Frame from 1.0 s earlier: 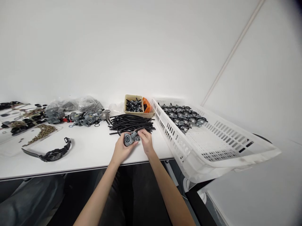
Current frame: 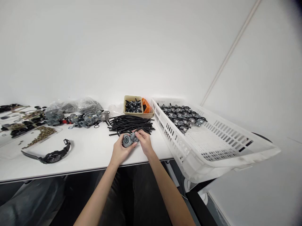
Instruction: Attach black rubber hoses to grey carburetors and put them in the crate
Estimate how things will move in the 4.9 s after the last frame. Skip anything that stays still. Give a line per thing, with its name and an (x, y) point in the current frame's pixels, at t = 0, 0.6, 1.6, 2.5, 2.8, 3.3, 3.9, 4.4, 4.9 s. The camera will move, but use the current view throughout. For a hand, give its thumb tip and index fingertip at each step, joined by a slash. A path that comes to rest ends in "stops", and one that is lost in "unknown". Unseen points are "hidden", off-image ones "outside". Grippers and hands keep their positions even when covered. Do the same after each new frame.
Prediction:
grey carburetor: (128, 139) (127, 140) (128, 141) (129, 141) (130, 141) (128, 140) (128, 137) (126, 143) (115, 142)
left hand: (136, 142)/(131, 137) (135, 142)/(130, 137) (136, 143)/(131, 137) (137, 144)/(132, 136) (138, 145)/(132, 137) (135, 142)/(129, 136) (128, 140)/(119, 128) (120, 133)/(126, 134) (109, 134)/(119, 133)
right hand: (135, 133)/(133, 133) (134, 135)/(135, 129) (133, 136)/(133, 134) (133, 136)/(132, 135) (137, 132)/(136, 131) (136, 134)/(135, 127) (133, 135)/(132, 129) (135, 133)/(130, 128) (132, 116)/(127, 113)

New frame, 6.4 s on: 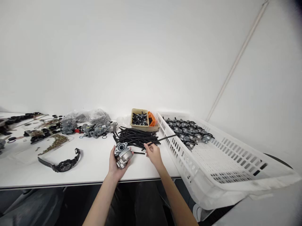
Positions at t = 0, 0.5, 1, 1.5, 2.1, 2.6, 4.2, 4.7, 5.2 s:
black rubber hose: (160, 139) (162, 156) (161, 157) (161, 158) (162, 161) (164, 164) (163, 188) (161, 198) (162, 187)
right hand: (145, 145)/(145, 149) (143, 158)/(142, 157) (141, 158)/(142, 159) (140, 160)/(141, 161) (138, 162)/(140, 163) (137, 162)/(139, 163) (137, 158)/(140, 170) (136, 158)/(138, 168) (136, 158)/(138, 168)

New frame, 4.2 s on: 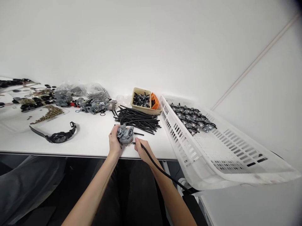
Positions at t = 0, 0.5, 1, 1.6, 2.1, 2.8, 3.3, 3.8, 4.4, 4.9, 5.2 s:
grey carburetor: hidden hidden hidden (129, 139) (131, 141) (130, 141) (130, 143) (131, 145) (131, 145) (134, 142) (128, 134)
black rubber hose: (160, 169) (157, 177) (159, 168) (141, 140) (140, 135) (138, 132) (134, 129) (132, 132) (127, 134) (133, 136) (129, 140)
right hand: (137, 139)/(138, 150) (135, 139)/(136, 148) (135, 138)/(137, 148) (140, 138)/(143, 137) (137, 141)/(143, 134) (138, 141)/(137, 134) (139, 143)/(138, 129) (142, 147)/(139, 128) (142, 145)/(138, 129) (144, 137)/(142, 130) (146, 136)/(143, 137)

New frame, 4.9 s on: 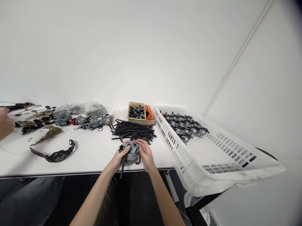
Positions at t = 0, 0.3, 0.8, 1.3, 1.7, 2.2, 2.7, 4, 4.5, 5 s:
grey carburetor: (130, 153) (124, 146) (122, 146) (124, 147) (124, 147) (124, 147) (125, 147) (127, 162) (129, 152) (237, 128)
left hand: (130, 146)/(132, 142) (126, 142)/(123, 138) (122, 141)/(118, 139) (122, 142)/(122, 141) (123, 141)/(123, 140) (124, 141)/(122, 139) (124, 141)/(123, 137) unknown
right hand: (139, 147)/(138, 140) (141, 146)/(139, 147) (132, 152)/(129, 151) (135, 151)/(131, 151) (136, 151)/(132, 152) (134, 151)/(132, 151) (134, 149)/(134, 150) (131, 143)/(130, 133) (125, 163)/(133, 142) (228, 136)/(248, 117)

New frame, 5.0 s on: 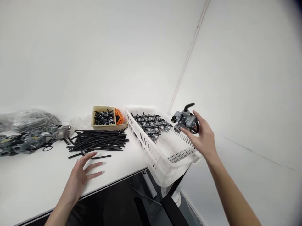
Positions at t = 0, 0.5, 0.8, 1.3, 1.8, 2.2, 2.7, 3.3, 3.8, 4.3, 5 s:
grey carburetor: (186, 121) (165, 130) (162, 132) (162, 132) (163, 133) (163, 134) (162, 134) (162, 133) hidden hidden hidden
left hand: (82, 156)/(95, 153) (88, 157)/(96, 155) (89, 158)/(96, 156) (92, 160)/(98, 157) (96, 161)/(99, 158) (96, 160)/(99, 158) (98, 161)/(100, 159) (99, 164)/(100, 160) stops
right hand: (181, 129)/(191, 112) (165, 133)/(163, 125) (162, 135)/(160, 127) (162, 135)/(160, 128) (163, 135)/(162, 129) (164, 136)/(161, 129) (163, 137)/(160, 129) (157, 138)/(158, 132) (155, 139)/(154, 130) (157, 138)/(155, 130) (152, 143)/(144, 133)

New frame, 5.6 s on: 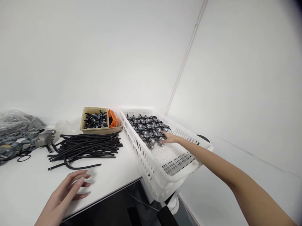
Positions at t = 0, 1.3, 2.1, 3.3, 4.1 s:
left hand: (82, 181)/(86, 172) (83, 182)/(86, 174) (83, 178)/(87, 173) (83, 179)/(86, 172) (30, 176)/(36, 173)

